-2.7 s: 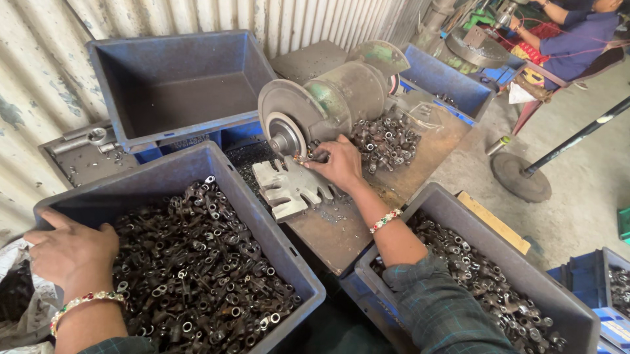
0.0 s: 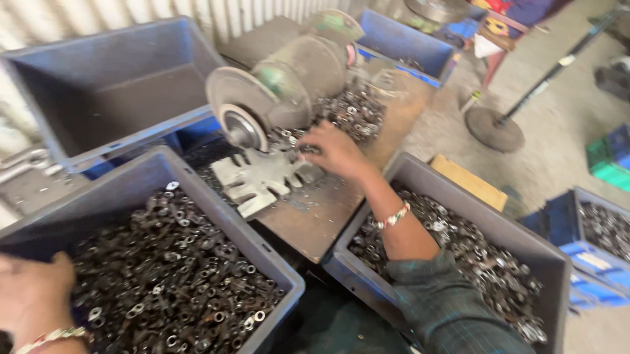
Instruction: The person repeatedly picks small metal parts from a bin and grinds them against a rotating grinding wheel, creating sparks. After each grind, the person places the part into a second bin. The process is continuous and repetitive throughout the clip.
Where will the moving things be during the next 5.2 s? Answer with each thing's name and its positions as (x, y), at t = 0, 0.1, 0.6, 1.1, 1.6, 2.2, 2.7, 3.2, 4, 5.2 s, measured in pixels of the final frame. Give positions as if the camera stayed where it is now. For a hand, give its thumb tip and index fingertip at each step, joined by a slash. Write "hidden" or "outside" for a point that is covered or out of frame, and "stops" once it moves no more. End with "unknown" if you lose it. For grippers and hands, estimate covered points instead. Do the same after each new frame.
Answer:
small dark metal rocker arm: (305, 150) (292, 158) (287, 151) (279, 144) (279, 143) (278, 144) (273, 146) (275, 156) hidden hidden
right hand: (304, 161)/(301, 146) (293, 168)/(290, 154) (280, 162)/(287, 145) (274, 155)/(279, 139) (277, 153)/(281, 139) (283, 148)/(280, 138) (272, 155)/(282, 143) (280, 161)/(282, 157) (434, 206)/(431, 169) (428, 199)/(427, 158)

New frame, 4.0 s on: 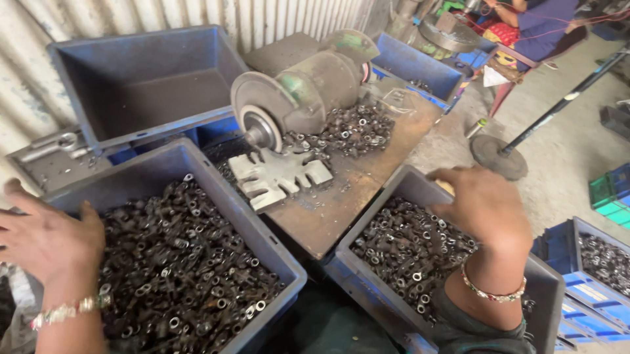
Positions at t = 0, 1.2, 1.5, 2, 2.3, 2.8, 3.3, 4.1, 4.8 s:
small dark metal rocker arm: hidden hidden hidden hidden (326, 151) (340, 144) (309, 163) (294, 147) (294, 143)
right hand: (432, 213)/(431, 178) (427, 205)/(427, 168) (421, 201)/(420, 165) (321, 161)/(323, 148) (319, 156)/(327, 146) (343, 137)/(337, 132) (303, 171)/(304, 154) (288, 158)/(297, 144) (288, 156)/(295, 141)

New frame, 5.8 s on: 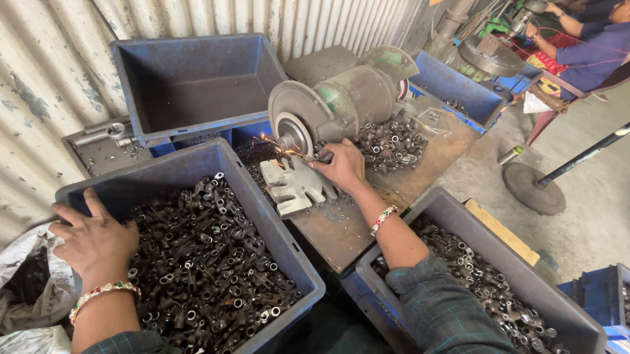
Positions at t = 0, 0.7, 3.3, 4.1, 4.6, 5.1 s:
small dark metal rocker arm: (317, 158) (329, 170) hidden hidden hidden hidden
small dark metal rocker arm: hidden hidden (333, 182) (320, 160) (317, 159) (331, 172)
right hand: (312, 167)/(324, 157) (327, 171)/(330, 164) (328, 189)/(335, 175) (313, 170)/(322, 159) (309, 170)/(322, 160) (331, 186)/(330, 172)

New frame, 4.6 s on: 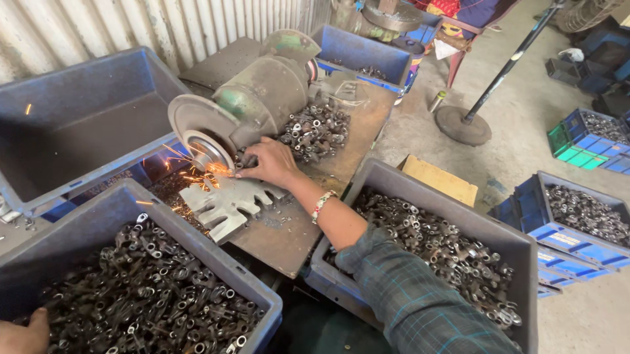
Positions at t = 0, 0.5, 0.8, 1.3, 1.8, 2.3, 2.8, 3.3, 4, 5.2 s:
small dark metal rocker arm: (244, 164) (256, 176) (255, 174) (248, 163) (243, 166) (251, 167) (252, 166) hidden hidden hidden
small dark metal rocker arm: hidden hidden hidden hidden hidden hidden hidden (323, 139) (270, 172) (253, 161)
right hand: (239, 179)/(250, 164) (261, 189)/(254, 177) (259, 183)/(257, 172) (244, 176)/(253, 162) (241, 175)/(252, 164) (264, 174)/(267, 164) (257, 172)/(261, 161) (325, 146)/(321, 139) (270, 175)/(267, 167) (248, 174)/(254, 158)

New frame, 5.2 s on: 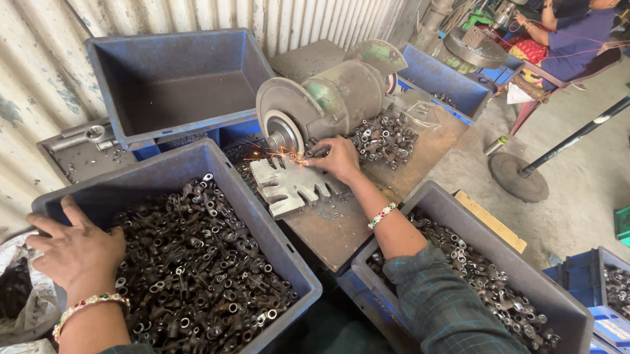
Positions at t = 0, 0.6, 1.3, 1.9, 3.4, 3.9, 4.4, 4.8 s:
small dark metal rocker arm: (314, 154) (316, 153) (312, 157) (318, 158) (305, 164) hidden hidden hidden
right hand: (306, 166)/(316, 152) (307, 163)/(316, 150) (309, 164)/(314, 153) (314, 163)/(322, 154) (299, 171)/(312, 161) (394, 174)/(401, 167) (385, 158)/(377, 146) (379, 172)/(373, 157)

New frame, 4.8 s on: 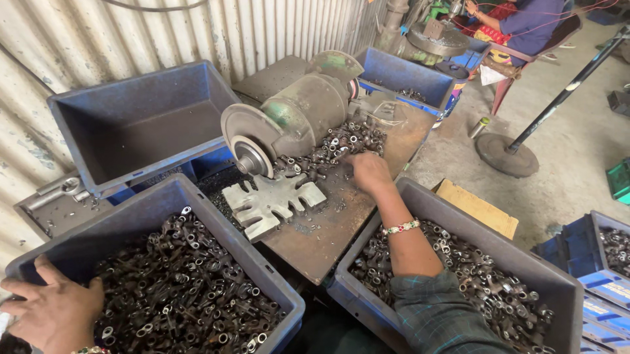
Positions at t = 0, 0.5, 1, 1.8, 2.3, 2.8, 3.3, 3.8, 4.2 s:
small dark metal rocker arm: (348, 167) (302, 181) (298, 176) (282, 174) (284, 170) (284, 172) (283, 171) (292, 171) (286, 180)
left hand: (99, 280)/(31, 255) (102, 279)/(36, 256) (106, 275)/(42, 254) stops
right hand: (354, 176)/(346, 162) (298, 196)/(300, 179) (292, 189)/(299, 175) (280, 180)/(286, 167) (280, 182)/(288, 168) (289, 180)/(289, 175) (279, 180)/(289, 168) (290, 177)/(294, 167) (292, 180)/(289, 184)

